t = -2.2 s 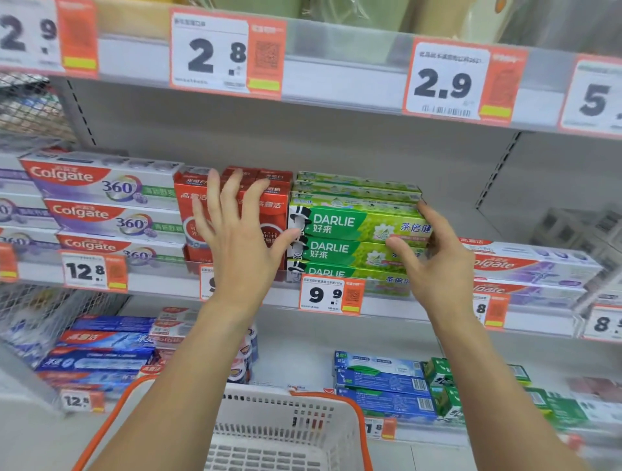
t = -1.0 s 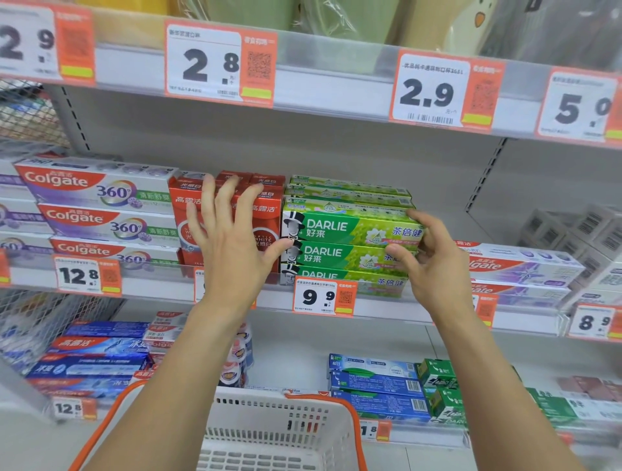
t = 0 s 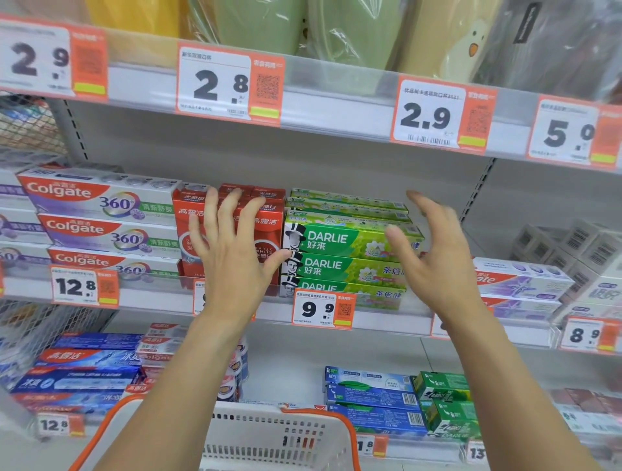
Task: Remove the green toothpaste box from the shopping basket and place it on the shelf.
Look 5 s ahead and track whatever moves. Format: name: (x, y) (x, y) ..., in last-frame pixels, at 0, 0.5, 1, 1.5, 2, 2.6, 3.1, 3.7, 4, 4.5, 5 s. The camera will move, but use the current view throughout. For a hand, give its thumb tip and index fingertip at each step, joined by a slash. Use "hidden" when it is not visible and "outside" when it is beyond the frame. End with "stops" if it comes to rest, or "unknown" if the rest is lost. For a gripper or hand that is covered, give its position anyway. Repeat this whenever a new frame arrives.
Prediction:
left hand: (289, 247)/(258, 201) (286, 248)/(257, 202) (285, 249)/(257, 201) (207, 226)/(173, 183) (107, 225)/(38, 184) (105, 241)/(21, 215) (100, 242)/(18, 214) (111, 236)/(23, 205) (116, 241)/(22, 204) (110, 245)/(19, 208) (110, 245)/(20, 208)
right hand: (388, 228)/(402, 197) (303, 214)/(307, 196) (303, 214)/(309, 196) (233, 227)/(230, 186) (121, 219)/(114, 165) (144, 240)/(120, 175) (138, 241)/(125, 184) (139, 242)/(134, 207) (135, 242)/(133, 207) (136, 246)/(115, 195) (133, 244)/(101, 175)

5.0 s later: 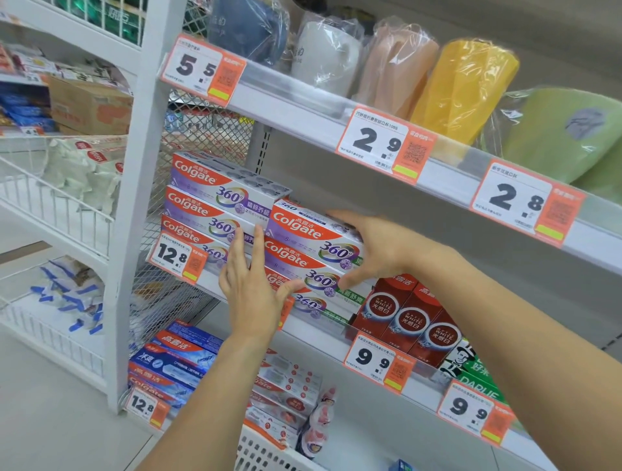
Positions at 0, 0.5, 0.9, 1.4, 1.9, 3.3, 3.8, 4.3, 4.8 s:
left hand: (305, 276)/(256, 225) (306, 277)/(258, 228) (288, 271)/(256, 248) (285, 259)/(257, 247) (246, 242)/(222, 232) (179, 218)/(170, 206) (177, 218)/(165, 206) (182, 216)/(167, 208) (246, 257)/(224, 232)
right hand: (340, 288)/(325, 218) (330, 282)/(327, 199) (330, 288)/(330, 215) (333, 286)/(329, 216) (307, 254)/(312, 196) (244, 229)/(243, 178) (243, 227)/(244, 177) (248, 231)/(254, 157) (349, 266)/(351, 223)

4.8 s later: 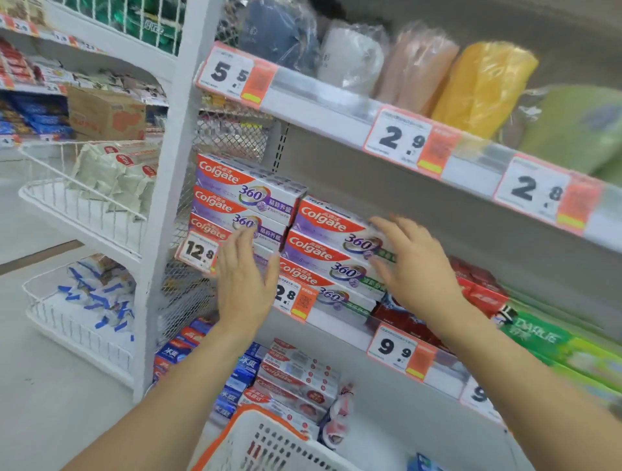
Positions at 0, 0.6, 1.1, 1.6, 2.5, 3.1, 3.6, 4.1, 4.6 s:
left hand: (274, 252)/(251, 228) (330, 289)/(295, 250) (365, 282)/(356, 271) (557, 347)/(549, 303) (525, 357)/(541, 300) (570, 386)/(563, 304) (569, 382)/(564, 304) outside outside
right hand: (373, 260)/(374, 219) (379, 257)/(377, 221) (451, 294)/(455, 267) outside (615, 386)/(612, 362) (610, 387)/(606, 363) (613, 386)/(602, 370) outside outside

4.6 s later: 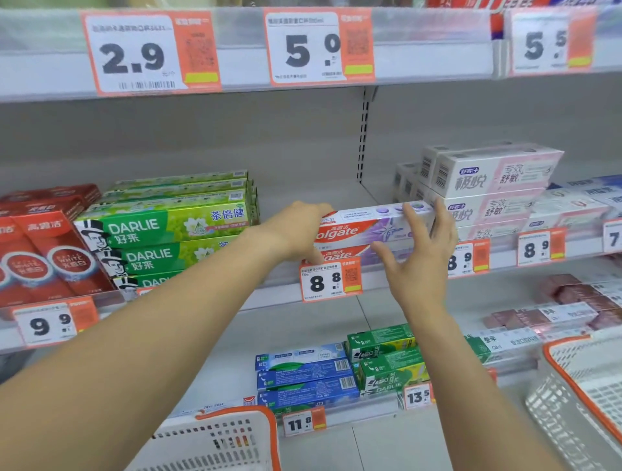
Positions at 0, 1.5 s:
left hand: (323, 263)/(331, 225) (335, 233)/(329, 195)
right hand: (374, 241)/(401, 208) (391, 229)/(411, 206)

